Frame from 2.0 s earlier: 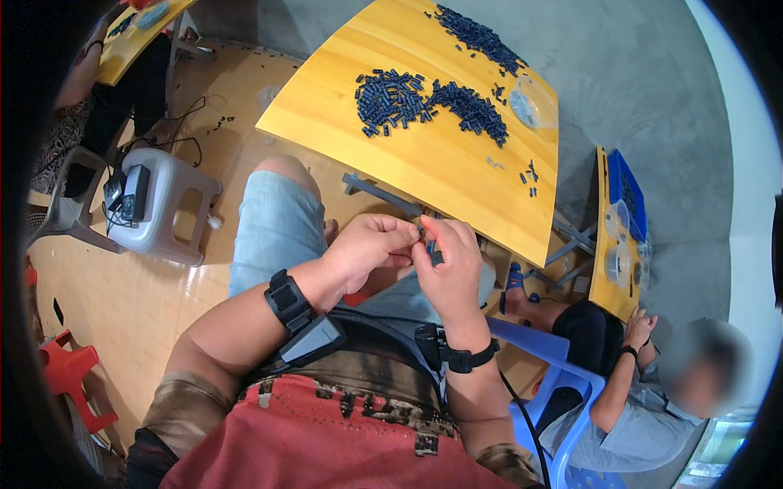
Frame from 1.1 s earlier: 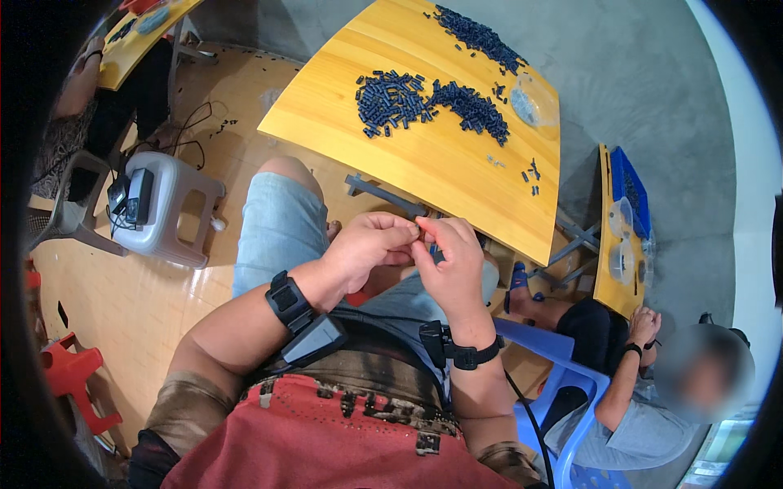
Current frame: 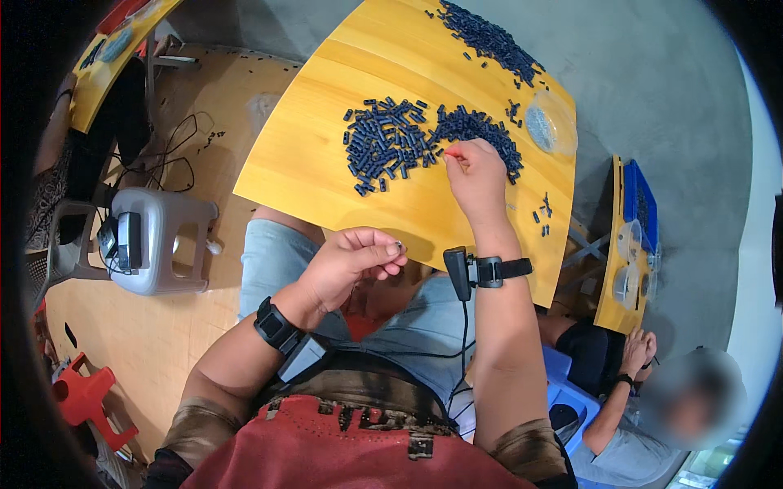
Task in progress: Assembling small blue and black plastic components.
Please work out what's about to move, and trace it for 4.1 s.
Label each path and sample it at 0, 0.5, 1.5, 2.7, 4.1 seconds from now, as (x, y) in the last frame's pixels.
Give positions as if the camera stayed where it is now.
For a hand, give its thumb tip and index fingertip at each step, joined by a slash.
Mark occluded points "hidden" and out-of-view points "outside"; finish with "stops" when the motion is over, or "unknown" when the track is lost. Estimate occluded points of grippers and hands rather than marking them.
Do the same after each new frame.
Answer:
dark blue plastic connector housing: (401, 247) (403, 261) (406, 289) (428, 317) (423, 314)
tiny black plastic insert: hidden (439, 156) (460, 217) (435, 311) (428, 311)
right hand: (450, 158)/(451, 155) (442, 161)/(440, 156) (459, 219)/(461, 214) (437, 314)/(439, 305) (433, 311)/(437, 303)

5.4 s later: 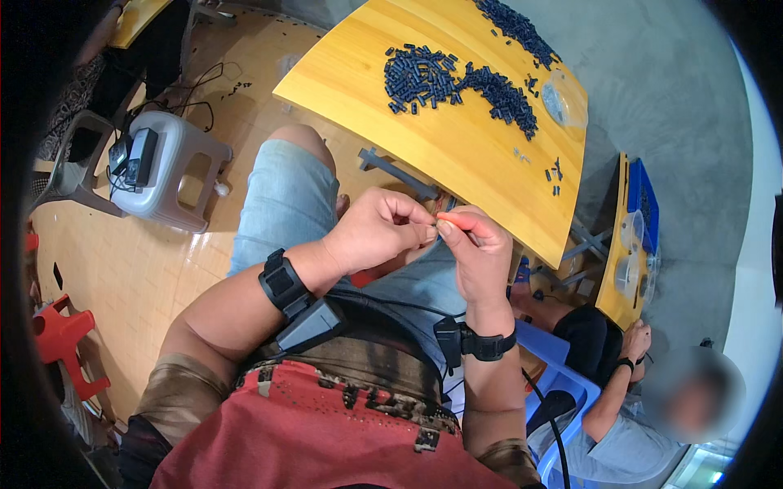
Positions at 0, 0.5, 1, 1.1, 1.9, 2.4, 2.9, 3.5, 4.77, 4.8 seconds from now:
dark blue plastic connector housing: (434, 226) (438, 224) (431, 224) (429, 224) (434, 191) stops
left hand: (431, 234)/(433, 235) (427, 225)/(430, 230) (424, 223)/(427, 228) (423, 220)/(427, 226) (427, 194)/(431, 204) (429, 195)/(435, 204) (428, 194)/(436, 203) (425, 192)/(434, 199) stops
right hand: (440, 228)/(440, 220) (424, 244)/(442, 215) (424, 240)/(434, 214) (424, 238)/(432, 212) (432, 209)/(446, 189) (434, 207)/(447, 185) stops

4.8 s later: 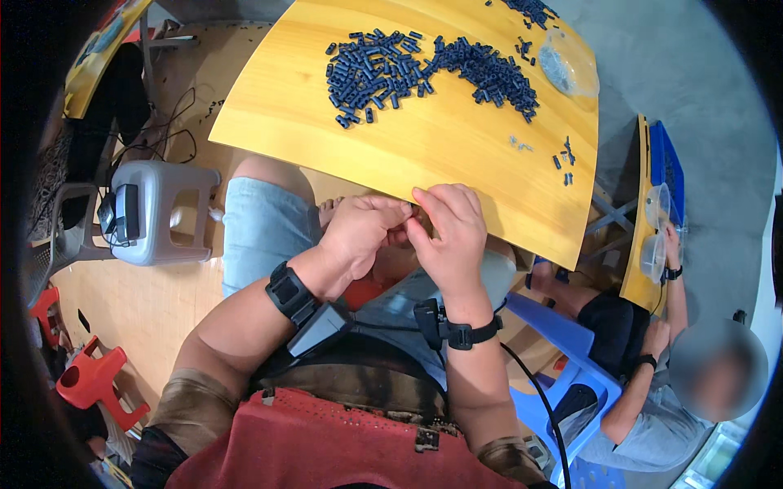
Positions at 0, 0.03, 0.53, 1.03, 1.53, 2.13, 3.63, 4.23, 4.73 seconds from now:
dark blue plastic connector housing: (414, 209) (413, 207) (419, 247) (544, 262) hidden hidden hidden hidden hidden
left hand: (403, 207)/(410, 214) (403, 208)/(410, 214) (408, 239)/(415, 247) (395, 470)/(447, 427) outside outside (294, 252)/(345, 242) (393, 220)/(417, 222) (343, 151)/(368, 166)
right hand: (414, 222)/(422, 198) (414, 221)/(422, 198) (415, 258)/(423, 237) (530, 263)/(543, 256) (519, 273)/(522, 265) (468, 206)/(469, 191) (553, 265)/(554, 264) (500, 125)/(501, 121) (471, 112)/(478, 107)

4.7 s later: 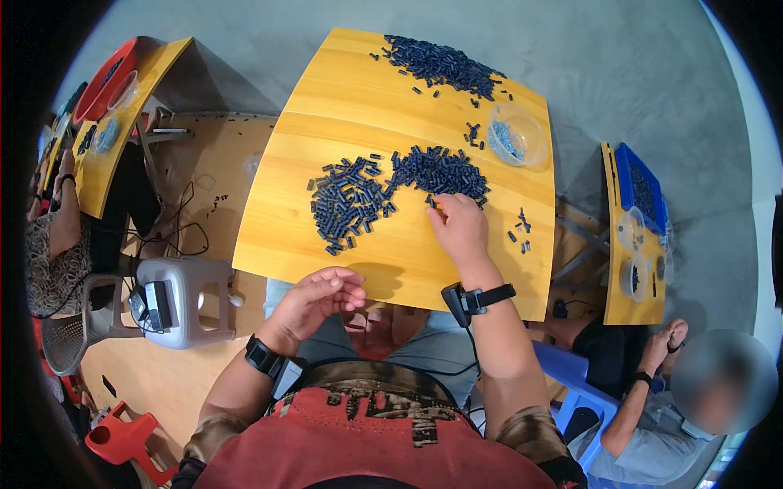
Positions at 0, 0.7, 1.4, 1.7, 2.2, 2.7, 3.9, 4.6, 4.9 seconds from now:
dark blue plastic connector housing: (432, 202) (404, 265) (394, 291) (391, 290) (389, 293) (393, 293) (384, 283) stops
tiny silver metal insert: hidden hidden hidden hidden hidden hidden hidden (471, 229) (448, 257)
left hand: (334, 279)/(355, 282) (370, 271)/(376, 267) (380, 287)/(388, 281) (381, 292)/(389, 282) (377, 284)/(385, 286) (380, 295)/(387, 294) (373, 283)/(380, 287) (377, 288)/(382, 291) (377, 292)/(383, 293)
right hand: (433, 212)/(438, 206) (404, 268)/(410, 264) (396, 300)/(398, 289) (395, 303)/(397, 288) (394, 303)/(396, 292) (400, 300)/(402, 294) (473, 240)/(476, 237) (471, 237)/(473, 236) (449, 261)/(450, 261)

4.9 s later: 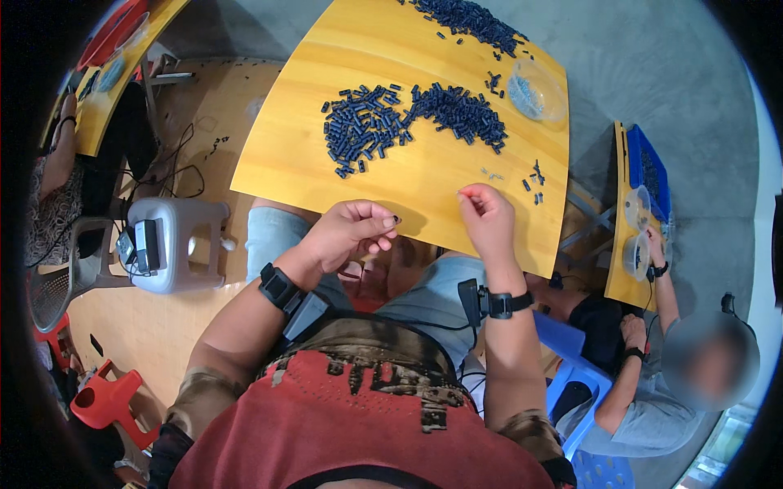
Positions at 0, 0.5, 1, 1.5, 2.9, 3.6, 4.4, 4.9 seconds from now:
dark blue plastic connector housing: (396, 219) (403, 243) (404, 250) (400, 227) (404, 223) stops
tiny silver metal insert: (461, 196) (408, 245) (406, 236) (404, 227) hidden hidden hidden hidden
left hand: (387, 221)/(393, 225) (394, 246)/(398, 245) (397, 255)/(400, 254) (393, 227)/(395, 232) (396, 222)/(402, 227) (391, 218)/(396, 225) stops
right hand: (462, 201)/(463, 200) (414, 248)/(417, 242) (418, 259)/(417, 253) (407, 233)/(408, 225) (405, 236)/(409, 221) (451, 144)/(450, 138) (445, 142)/(443, 135) (445, 155)/(441, 153)

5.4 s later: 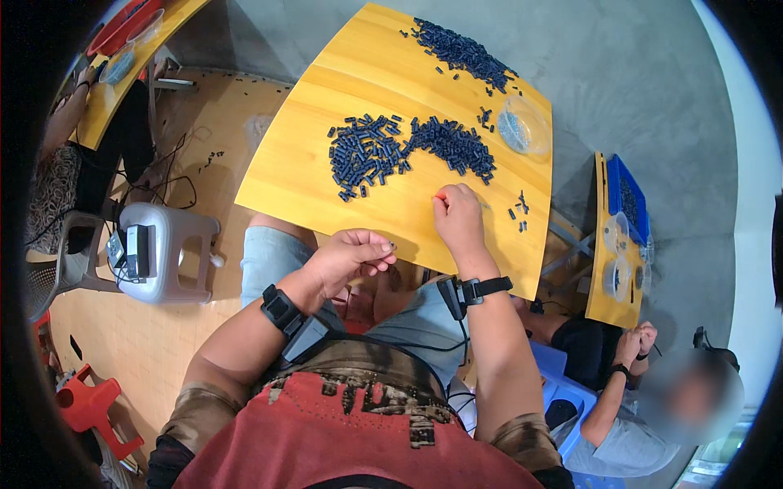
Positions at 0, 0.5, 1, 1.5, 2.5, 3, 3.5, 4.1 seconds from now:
dark blue plastic connector housing: (393, 247) (389, 252) (388, 252) (391, 251) (405, 295) (401, 305) (392, 305) (391, 301)
tiny black plastic insert: (436, 198) (443, 200) (439, 200) (445, 207) (413, 294) (404, 303) (399, 301) (393, 298)
left hand: (387, 247)/(389, 253) (383, 251)/(384, 257) (381, 252)/(382, 258) (381, 255)/(385, 257) (399, 302)/(401, 297) (396, 311)/(397, 306) (387, 312)/(390, 310) (384, 306)/(387, 306)
right hand: (437, 204)/(440, 203) (447, 208)/(447, 201) (446, 205)/(441, 198) (444, 214)/(445, 210) (417, 293)/(416, 286) (409, 305)/(413, 301) (397, 308)/(401, 305) (387, 320)/(394, 295)

